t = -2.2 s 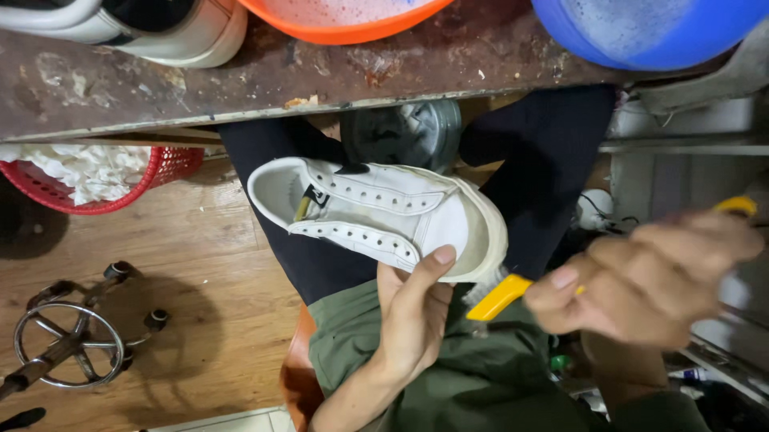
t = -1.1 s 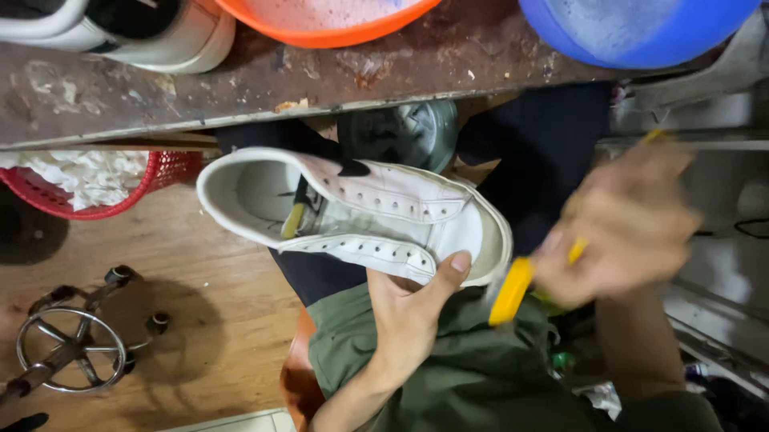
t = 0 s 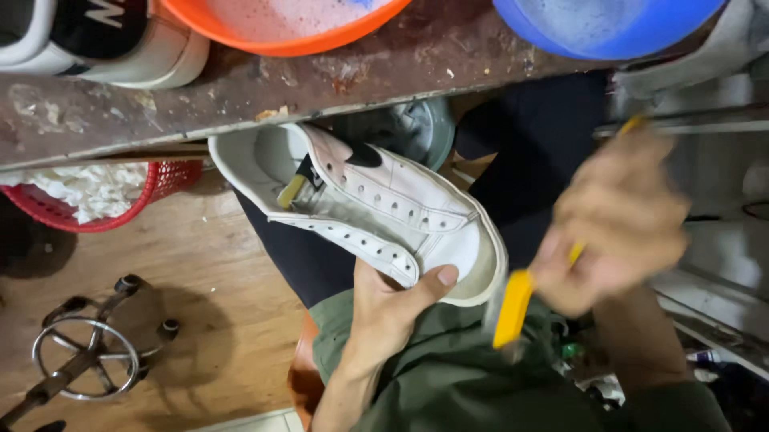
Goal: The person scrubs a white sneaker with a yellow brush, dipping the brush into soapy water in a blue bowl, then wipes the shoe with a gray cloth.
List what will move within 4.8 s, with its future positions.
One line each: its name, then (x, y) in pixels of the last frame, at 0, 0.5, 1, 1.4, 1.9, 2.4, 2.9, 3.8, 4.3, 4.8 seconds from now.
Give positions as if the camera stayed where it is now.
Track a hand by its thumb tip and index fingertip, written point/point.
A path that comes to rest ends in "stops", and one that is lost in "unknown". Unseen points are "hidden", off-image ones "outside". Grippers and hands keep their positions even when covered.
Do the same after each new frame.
white sneaker: (367, 216) (371, 214) (374, 219) (403, 220) (409, 220) (415, 212) (406, 202) (403, 191) (438, 251) (419, 209)
yellow brush: (565, 254) (555, 279) (551, 304) (554, 308) (515, 278) (516, 275) outside hidden hidden hidden
gray cloth: (727, 48) (727, 48) (727, 48) (727, 48) (727, 48) (727, 48) outside outside (486, 161) (489, 218)
left hand: (451, 272)/(426, 221) (450, 279)/(428, 217) (429, 288)/(415, 217) (420, 292)/(432, 232) (417, 301)/(438, 231) (410, 288)/(437, 232) (413, 275)/(432, 214) (392, 270)/(418, 202) (405, 311)/(448, 277) (415, 272)/(439, 231)
right hand: (559, 226)/(574, 245) (556, 249)/(583, 264) (552, 291)/(563, 288) (558, 286)/(612, 310) (508, 233)/(540, 256) (510, 237)/(539, 256) outside outside (527, 205)/(520, 197) (512, 229)/(518, 186)

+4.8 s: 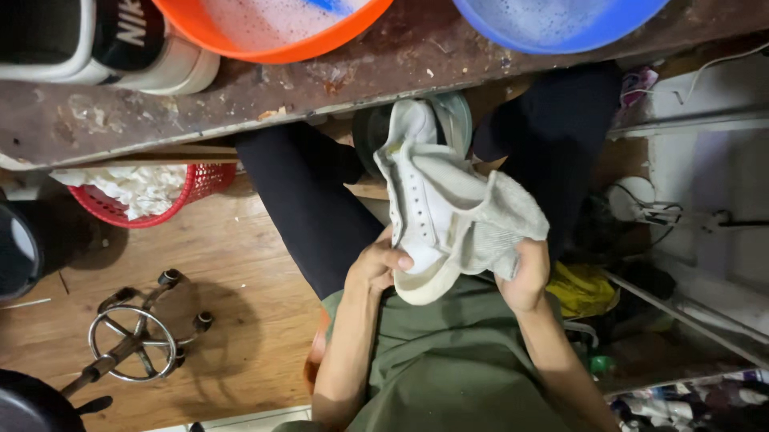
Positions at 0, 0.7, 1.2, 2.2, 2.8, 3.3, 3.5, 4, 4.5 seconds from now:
white sneaker: (421, 210) (411, 173) (411, 210) outside outside (351, 370) (358, 353) (388, 329) (398, 313)
gray cloth: (487, 218) (468, 264) (505, 281) (420, 410) (299, 399) (268, 332) (250, 323) (311, 266) (294, 301)
left hand: (415, 270)/(440, 231) (438, 238)/(442, 205) (496, 291)/(481, 225) (330, 339)/(438, 237) (342, 428)/(338, 273) (268, 325)/(308, 304) (267, 306)/(266, 285) (315, 271)/(342, 236) (316, 292)/(319, 232)
right hand: (510, 229)/(517, 188) (498, 299)/(501, 262) (551, 333)/(534, 287) (410, 399)/(429, 380) (318, 382)/(223, 339) (343, 399)/(355, 285) (358, 354)/(347, 285) (377, 352)/(361, 294) (389, 330)/(373, 286)

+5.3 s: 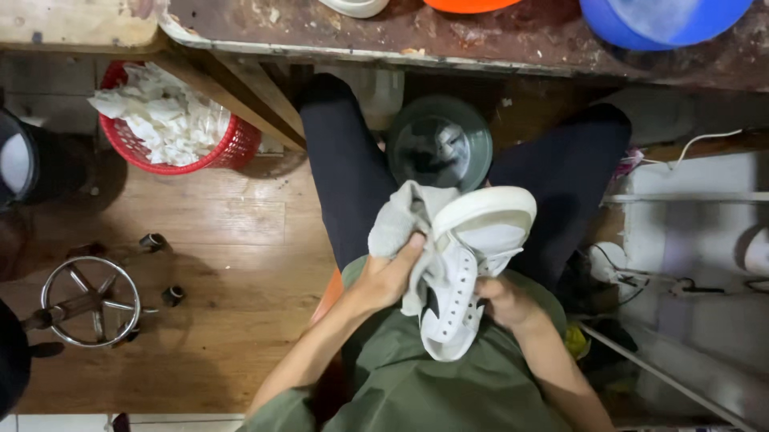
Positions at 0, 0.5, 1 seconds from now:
white sneaker: (469, 266) (456, 281) (461, 273)
gray cloth: (406, 228) (440, 184) (398, 238)
left hand: (421, 243)/(424, 210) (464, 197)/(459, 165) (427, 258)/(412, 235)
right hand: (471, 287)/(445, 263) (442, 290)/(436, 254) (433, 303)/(468, 236)

